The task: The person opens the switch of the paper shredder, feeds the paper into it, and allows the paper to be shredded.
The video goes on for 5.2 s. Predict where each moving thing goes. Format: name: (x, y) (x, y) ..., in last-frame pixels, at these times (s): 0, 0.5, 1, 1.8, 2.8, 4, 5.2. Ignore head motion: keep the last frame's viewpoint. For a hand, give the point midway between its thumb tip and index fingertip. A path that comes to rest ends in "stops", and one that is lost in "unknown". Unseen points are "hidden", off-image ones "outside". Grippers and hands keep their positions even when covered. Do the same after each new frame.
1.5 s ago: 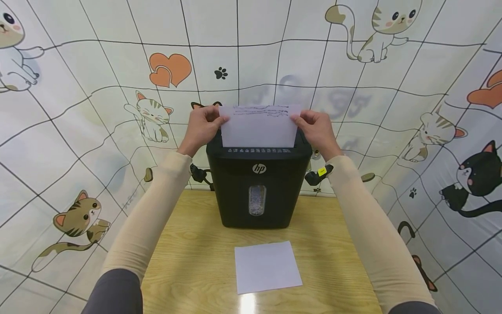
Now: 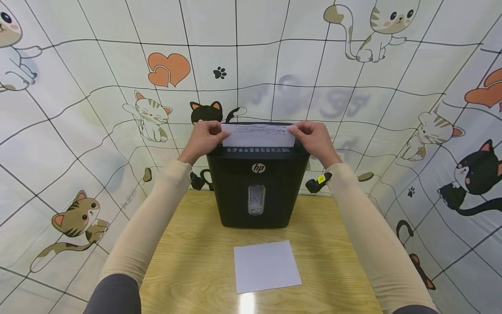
left hand: (230, 134) (230, 135) (229, 134) (218, 156) (214, 203) (239, 243) (244, 255)
right hand: (291, 130) (290, 134) (293, 134) (307, 156) (309, 198) (292, 238) (285, 250)

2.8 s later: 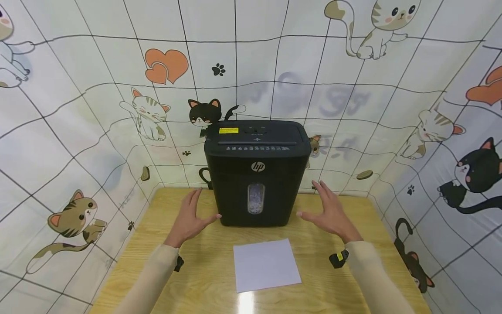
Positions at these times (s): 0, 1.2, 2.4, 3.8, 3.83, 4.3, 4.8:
blank white paper sheet: (266, 264) (266, 264) (265, 264) (265, 263) (265, 263) (266, 259) (263, 242)
left hand: (213, 202) (238, 242) (244, 254) (241, 258) (241, 258) (241, 253) (238, 239)
right hand: (309, 197) (292, 237) (285, 249) (289, 249) (289, 250) (290, 246) (291, 238)

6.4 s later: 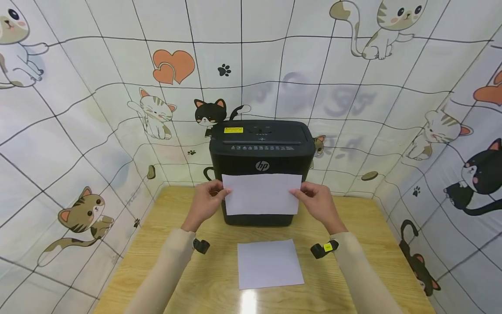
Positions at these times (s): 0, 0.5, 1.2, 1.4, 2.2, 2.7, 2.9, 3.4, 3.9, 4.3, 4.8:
blank white paper sheet: (261, 194) (263, 176) (264, 146) (264, 138) (265, 119) (263, 120) (263, 121) (263, 124) (263, 127) (263, 129) (262, 134)
left hand: (232, 192) (231, 174) (228, 143) (229, 133) (232, 113) (234, 114) (234, 117) (234, 122) (233, 128) stops
right hand: (295, 194) (299, 175) (301, 146) (302, 137) (305, 119) (302, 121) (301, 123) (297, 127) (295, 129) (295, 132) (297, 136)

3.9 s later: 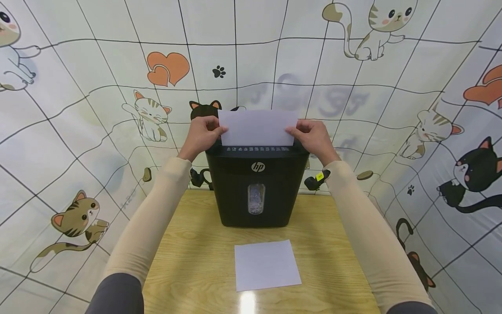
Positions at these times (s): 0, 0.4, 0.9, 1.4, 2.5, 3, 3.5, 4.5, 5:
blank white paper sheet: (258, 128) (258, 130) (257, 135) (256, 139) hidden hidden hidden hidden hidden
left hand: (228, 129) (228, 131) (227, 133) (231, 129) (223, 143) (212, 166) (213, 190) (234, 233) (243, 244)
right hand: (290, 130) (289, 132) (291, 136) (289, 132) (300, 143) unknown

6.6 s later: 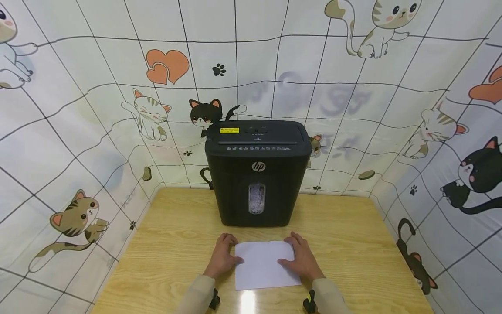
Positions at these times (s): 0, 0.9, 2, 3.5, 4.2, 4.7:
blank white paper sheet: (266, 264) (267, 263) (265, 262) (261, 228) (262, 208) (262, 193)
left hand: (243, 253) (243, 252) (240, 251) (235, 220) (232, 201) (230, 184)
right hand: (285, 251) (288, 250) (291, 249) (292, 220) (295, 202) (297, 187)

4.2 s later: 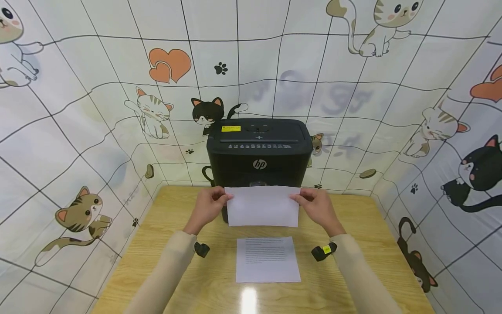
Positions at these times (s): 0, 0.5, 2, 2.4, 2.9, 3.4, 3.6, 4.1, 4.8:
blank white paper sheet: (263, 206) (262, 190) (262, 125) (262, 118) (262, 118) (260, 122) stops
left hand: (233, 198) (231, 182) (227, 115) (229, 106) (230, 107) (230, 114) (230, 115) (230, 120) (229, 120)
right hand: (296, 200) (297, 185) (305, 119) (303, 110) (300, 111) (298, 117) (297, 118) (295, 122) (294, 123)

